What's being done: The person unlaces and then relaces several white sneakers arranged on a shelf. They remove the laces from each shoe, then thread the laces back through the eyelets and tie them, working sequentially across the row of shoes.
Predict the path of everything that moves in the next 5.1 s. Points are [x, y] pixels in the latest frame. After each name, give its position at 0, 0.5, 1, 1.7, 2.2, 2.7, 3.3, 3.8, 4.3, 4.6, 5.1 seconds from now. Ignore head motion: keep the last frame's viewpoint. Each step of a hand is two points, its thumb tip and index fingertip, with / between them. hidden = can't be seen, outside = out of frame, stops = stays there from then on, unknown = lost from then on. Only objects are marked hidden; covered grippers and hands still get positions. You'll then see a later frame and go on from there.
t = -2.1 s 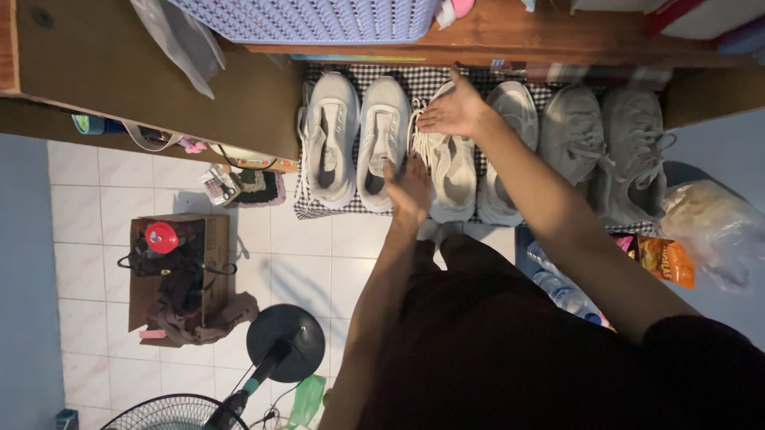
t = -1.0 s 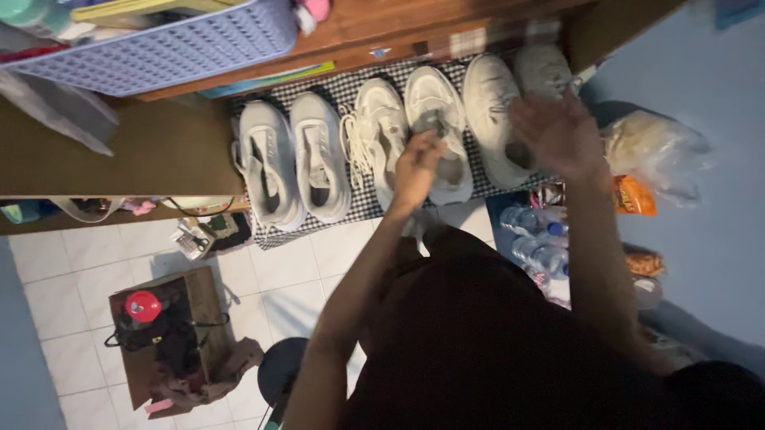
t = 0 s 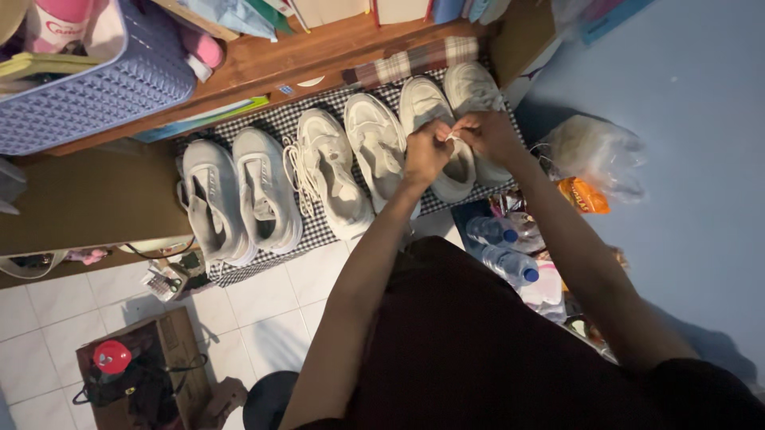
white shoelace: [451, 133] [451, 133] [445, 130] [440, 130] [453, 117] [447, 123] [448, 133] [437, 122] [443, 127] [437, 135] [444, 131]
left hand: [448, 137]/[446, 129] [448, 137]/[446, 131] [442, 125]/[442, 122] [416, 116]/[424, 119] [451, 138]/[445, 120] [431, 107]/[436, 103] [451, 143]/[445, 129] [413, 105]/[414, 108] [443, 139]/[410, 104] [429, 146]/[397, 111] [426, 118]/[418, 120]
right hand: [458, 134]/[457, 131] [454, 135]/[455, 128] [454, 127]/[453, 123] [455, 131]/[459, 117] [476, 59]/[462, 34] [460, 129]/[459, 123] [456, 126]/[458, 124] [462, 119]/[459, 120] [477, 121]/[481, 109] [462, 132]/[467, 125] [458, 133]/[467, 128]

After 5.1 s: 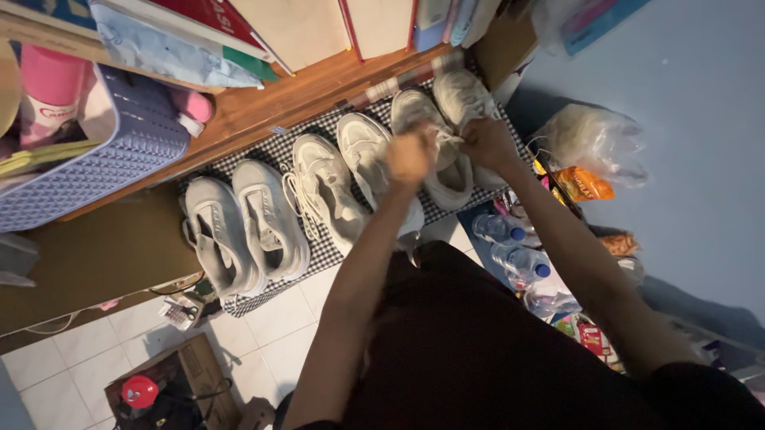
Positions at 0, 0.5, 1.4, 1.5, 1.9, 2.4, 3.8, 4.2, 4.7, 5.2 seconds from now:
white shoelace: [442, 139] [426, 141] [435, 141] [436, 143] [431, 142] [443, 134] [416, 129] [411, 127] [417, 131] [425, 138]
left hand: [425, 135]/[417, 138] [385, 116]/[388, 125] [424, 157]/[410, 151] [420, 158]/[408, 151] [415, 165]/[411, 153] [428, 154]/[426, 140] [358, 116]/[361, 120] [328, 104]/[341, 106] [366, 131]/[332, 115] [431, 152]/[419, 139]
right hand: [458, 147]/[467, 140] [459, 150]/[467, 143] [494, 108]/[495, 88] [480, 123]/[482, 95] [454, 132]/[459, 124] [529, 79]/[528, 76] [463, 137]/[467, 134] [457, 137]/[461, 132] [447, 140]/[449, 128] [437, 139]/[437, 132]

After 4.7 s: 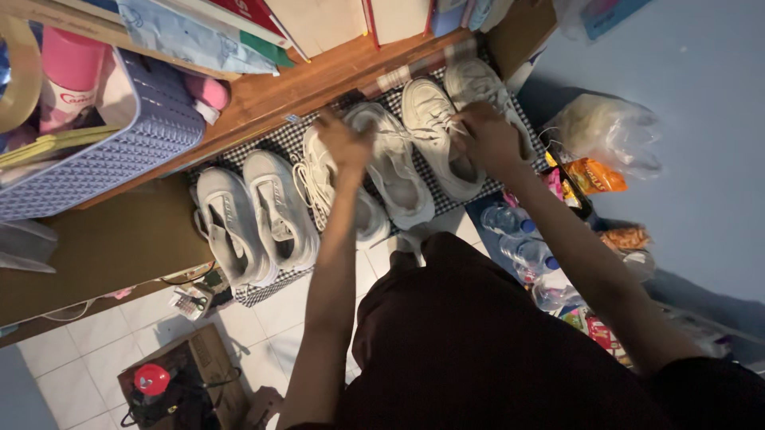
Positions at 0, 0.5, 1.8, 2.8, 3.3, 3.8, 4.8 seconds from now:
left hand: [374, 128]/[341, 112] [440, 150]/[427, 136] [432, 149]/[414, 136] [379, 118]/[370, 117] [358, 106]/[359, 111] [326, 109]/[335, 108] [432, 153]/[412, 142]
right hand: [456, 138]/[458, 126] [445, 137]/[446, 130] [528, 83]/[524, 80] [465, 134]/[474, 130] [465, 133]/[471, 129] [463, 133]/[471, 127] [456, 124]/[451, 109]

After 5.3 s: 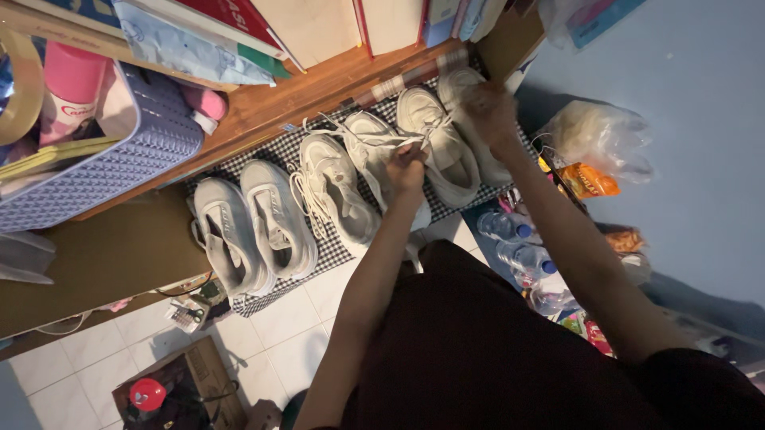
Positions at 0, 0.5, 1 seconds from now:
right hand: [468, 109]/[471, 103] [432, 140]/[431, 133] [467, 106]/[469, 91]

